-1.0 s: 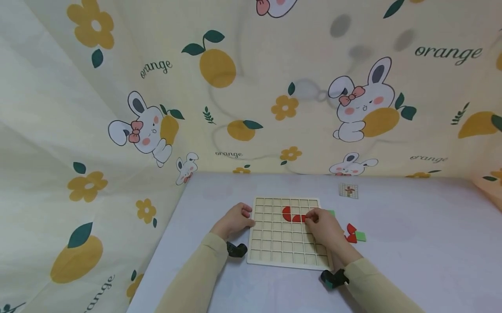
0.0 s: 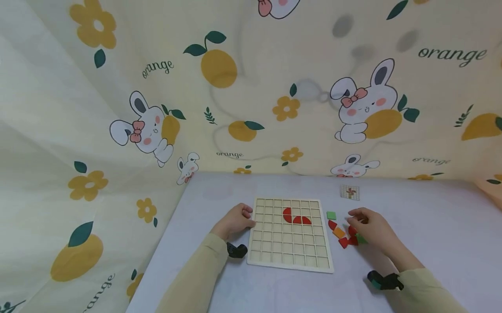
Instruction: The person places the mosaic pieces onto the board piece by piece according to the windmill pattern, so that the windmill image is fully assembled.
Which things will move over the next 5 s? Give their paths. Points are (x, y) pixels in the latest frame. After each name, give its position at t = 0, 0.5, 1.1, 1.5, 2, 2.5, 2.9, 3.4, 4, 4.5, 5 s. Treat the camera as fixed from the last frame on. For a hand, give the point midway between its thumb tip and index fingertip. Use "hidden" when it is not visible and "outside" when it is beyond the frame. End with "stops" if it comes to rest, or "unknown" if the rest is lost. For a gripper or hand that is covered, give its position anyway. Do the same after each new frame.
red quarter-circle tile: (351, 230) (352, 231) (350, 229) (351, 226) (351, 224) (351, 218) (329, 213) (295, 220) (278, 223) stops
right hand: (351, 218) (353, 226) (352, 229) (353, 229) (355, 229) (356, 218) (334, 213) (301, 220) (284, 222) stops

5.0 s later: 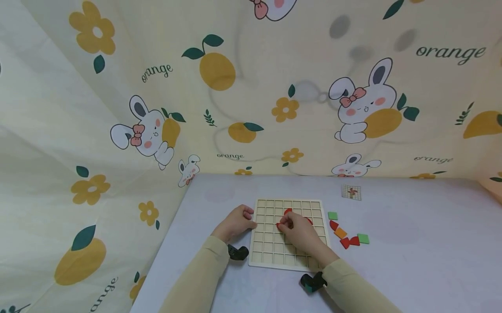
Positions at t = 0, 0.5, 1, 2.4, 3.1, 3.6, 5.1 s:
red quarter-circle tile: (333, 225) (333, 225) (333, 225) (333, 225) (334, 222) (334, 221) (287, 228)
right hand: (284, 225) (283, 227) (282, 228) (345, 225) (338, 226) (338, 224) (290, 230)

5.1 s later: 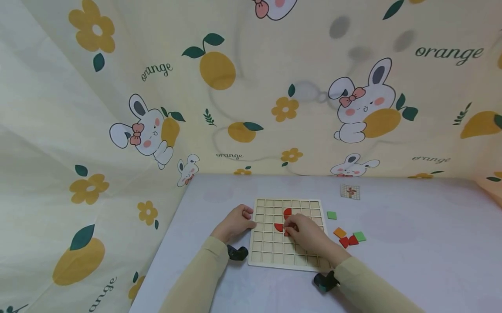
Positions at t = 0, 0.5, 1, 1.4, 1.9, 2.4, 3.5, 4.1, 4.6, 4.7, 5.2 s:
right hand: (290, 230) (290, 233) (290, 231) (291, 230) (291, 229) (291, 228) (337, 226) (346, 235) (350, 240) stops

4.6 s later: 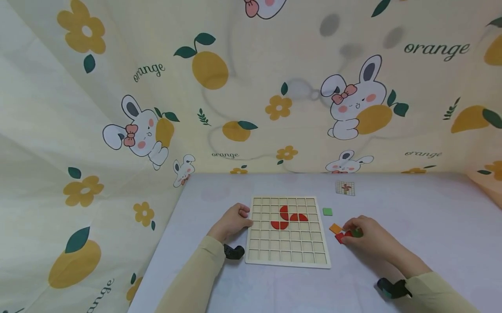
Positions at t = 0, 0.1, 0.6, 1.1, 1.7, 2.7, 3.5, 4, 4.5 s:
red quarter-circle tile: (340, 237) (340, 237) (339, 235) (341, 234) (339, 236) (306, 225) (297, 225) stops
right hand: (345, 236) (344, 236) (343, 238) (342, 238) (342, 236) (311, 224) (302, 225) (301, 226) (295, 232)

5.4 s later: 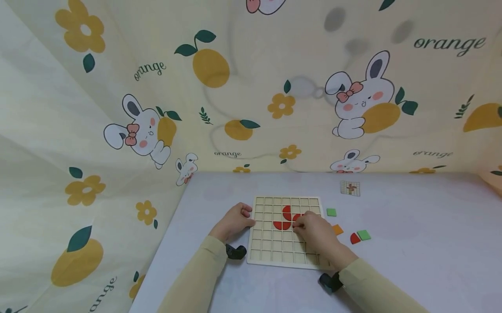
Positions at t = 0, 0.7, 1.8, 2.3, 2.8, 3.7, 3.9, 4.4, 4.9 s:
red quarter-circle tile: (355, 238) (355, 238) (354, 238) (354, 236) (349, 235) (344, 230) (332, 229) (302, 236) (298, 237)
right hand: (299, 231) (301, 233) (356, 240) (355, 240) (351, 238) (346, 233) (335, 232) (305, 236) (299, 235)

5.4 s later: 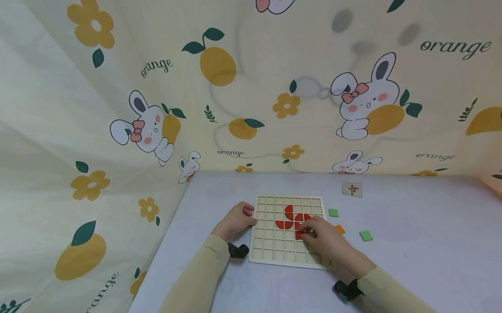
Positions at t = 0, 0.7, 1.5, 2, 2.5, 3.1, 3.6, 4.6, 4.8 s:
green square tile: (366, 236) (366, 236) (365, 235) (365, 235) (366, 234) (366, 234) (356, 233) (288, 235) (288, 235)
right hand: (304, 234) (307, 233) (361, 230) (368, 234) (368, 234) (369, 234) (363, 231) (295, 233) (294, 233)

